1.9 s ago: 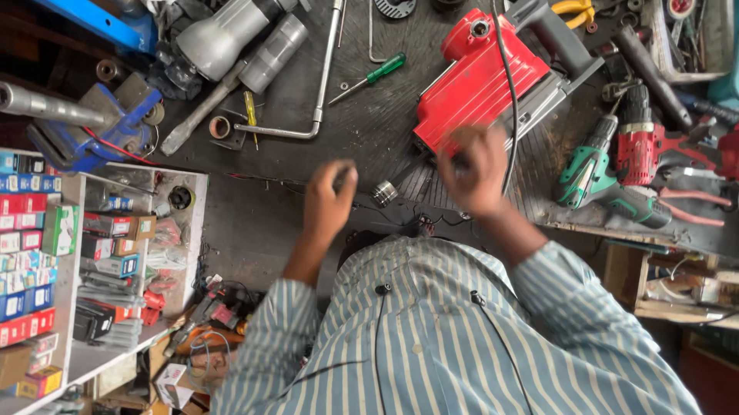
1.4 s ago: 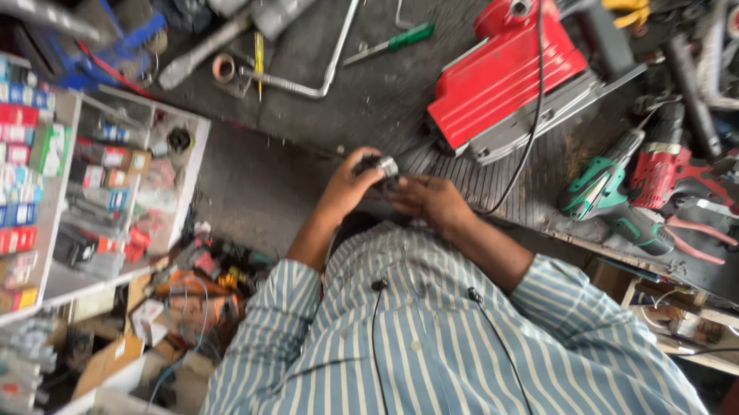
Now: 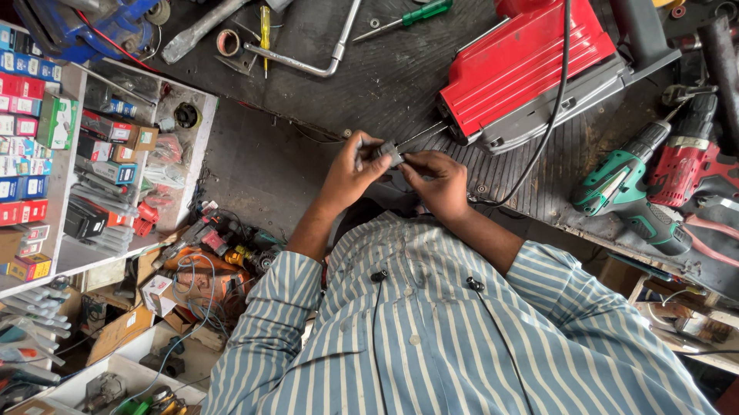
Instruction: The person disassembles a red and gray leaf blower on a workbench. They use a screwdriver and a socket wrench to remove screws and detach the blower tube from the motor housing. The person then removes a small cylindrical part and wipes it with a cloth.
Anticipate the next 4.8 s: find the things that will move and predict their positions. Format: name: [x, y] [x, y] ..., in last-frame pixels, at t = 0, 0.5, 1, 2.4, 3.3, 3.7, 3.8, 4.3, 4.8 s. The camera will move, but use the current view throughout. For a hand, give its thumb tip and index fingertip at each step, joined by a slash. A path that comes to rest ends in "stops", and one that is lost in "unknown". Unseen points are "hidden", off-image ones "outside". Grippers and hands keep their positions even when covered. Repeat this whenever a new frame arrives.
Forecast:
small silver piston: [389, 156] [387, 157] [389, 162] [378, 173] outside outside outside outside outside
small dark connecting rod: [369, 151] [364, 142] hidden [369, 115] outside outside [298, 2] [286, 10] [252, 16]
left hand: [388, 159]/[383, 144] [385, 144]/[386, 145] [388, 144]/[380, 144] [376, 113]/[380, 108] outside outside outside [291, 7]/outside [291, 37]/[279, 18]
right hand: [404, 168]/[407, 156] [398, 169]/[417, 154] [401, 178]/[418, 159] [388, 173]/[384, 174] outside outside outside outside [264, 42]/outside

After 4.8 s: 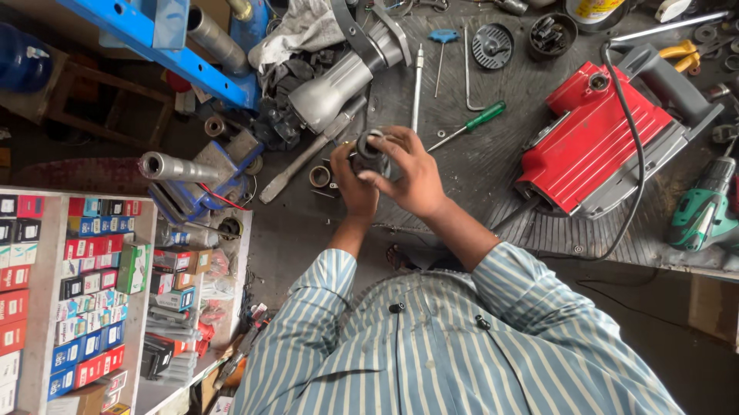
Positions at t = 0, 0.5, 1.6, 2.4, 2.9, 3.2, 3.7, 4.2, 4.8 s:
small silver piston: [372, 143] [370, 150] [367, 155] [354, 157] [363, 155] stops
small dark connecting rod: [346, 154] [327, 174] hidden hidden hidden hidden hidden hidden hidden
left hand: [369, 158]/[355, 146] [349, 159]/[334, 154] [379, 169]/[360, 140] [371, 175]/[355, 133] [379, 170]/[359, 128] [378, 167]/[341, 124] [369, 166]/[339, 113] [366, 175]/[385, 112] [368, 177]/[356, 114]

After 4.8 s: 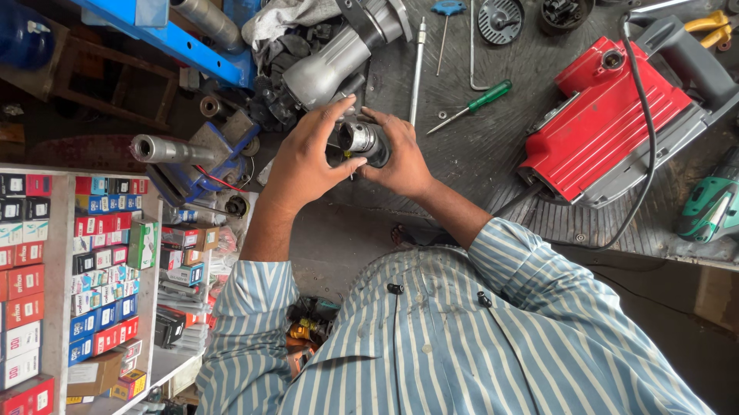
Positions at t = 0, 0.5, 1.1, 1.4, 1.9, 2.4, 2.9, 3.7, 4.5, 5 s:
long gray metal cylinder sleeve: [376, 149] [376, 146] [319, 17] [281, 48] [305, 45] stops
small silver piston: [357, 137] [361, 135] [304, 3] [274, 65] [283, 65] hidden hidden hidden hidden hidden
dirty white cloth rag: [285, 17] [285, 17] [285, 17] [285, 17] [279, 21] outside [419, 154] [462, 194] [570, 199] [494, 219]
left hand: [362, 162]/[348, 96] [328, 174]/[304, 137] [298, 200]/[286, 181] [295, 184]/[284, 163] [295, 160]/[285, 139] [272, 139]/[260, 120] [378, 167]/[375, 159] [459, 233]/[471, 210] [588, 264]/[589, 228] [551, 244]/[530, 217]
right hand: [359, 169]/[365, 111] [363, 165]/[374, 121] [318, 47]/outside [305, 38]/[274, 19] [301, 15]/[268, 15] outside [408, 163]/[408, 149] [506, 169]/[513, 137] [555, 181]/[532, 174] [512, 240]/[489, 246]

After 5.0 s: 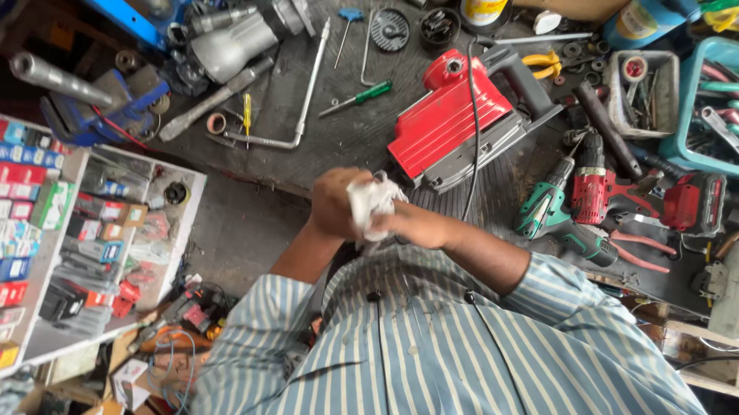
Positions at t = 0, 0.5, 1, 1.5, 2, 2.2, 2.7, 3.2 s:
dirty white cloth rag: [373, 204] [411, 174] [456, 103] [442, 164] [461, 180] [452, 189] [365, 190] [445, 182]
left hand: [390, 212]/[378, 188] [382, 165]/[413, 137] [463, 136]/[457, 95] [436, 142]/[441, 148] [477, 226]/[477, 179] [451, 222]/[452, 184] [371, 185]/[357, 166] [407, 175]/[416, 173]
right hand: [376, 218]/[362, 226] [430, 184]/[421, 173] [456, 155]/[468, 126] [437, 202]/[461, 149] [481, 147]/[453, 168] [478, 161]/[445, 158] [402, 263]/[371, 199] [461, 149]/[505, 119]

